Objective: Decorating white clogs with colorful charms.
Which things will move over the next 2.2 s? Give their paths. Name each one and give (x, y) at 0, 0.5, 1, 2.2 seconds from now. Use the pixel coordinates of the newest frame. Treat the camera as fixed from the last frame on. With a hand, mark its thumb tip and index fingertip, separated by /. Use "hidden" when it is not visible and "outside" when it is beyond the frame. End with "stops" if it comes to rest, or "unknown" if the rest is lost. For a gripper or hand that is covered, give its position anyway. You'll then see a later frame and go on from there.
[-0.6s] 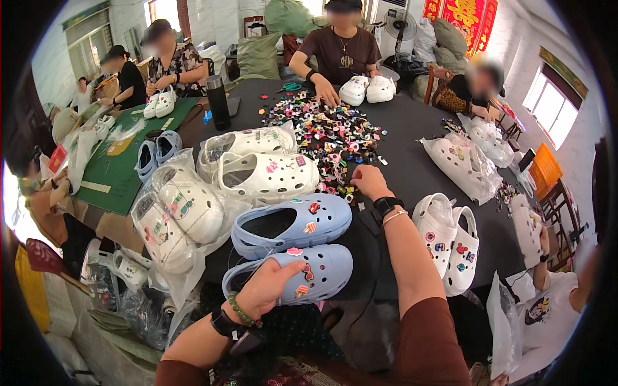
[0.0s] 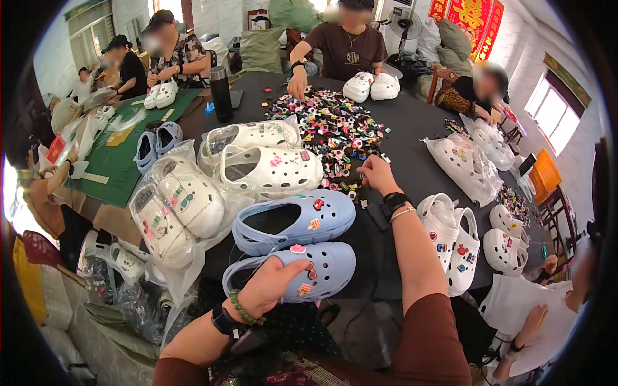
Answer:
small shoe charm: hidden (365, 162) (338, 260) (329, 263)
left hand: (309, 263)/(315, 261) (307, 263)/(314, 259) (310, 272)/(316, 261) (314, 281)/(318, 273)
right hand: (359, 171)/(366, 171) (368, 169)/(364, 164) (344, 261)/(343, 257) (334, 269)/(333, 252)

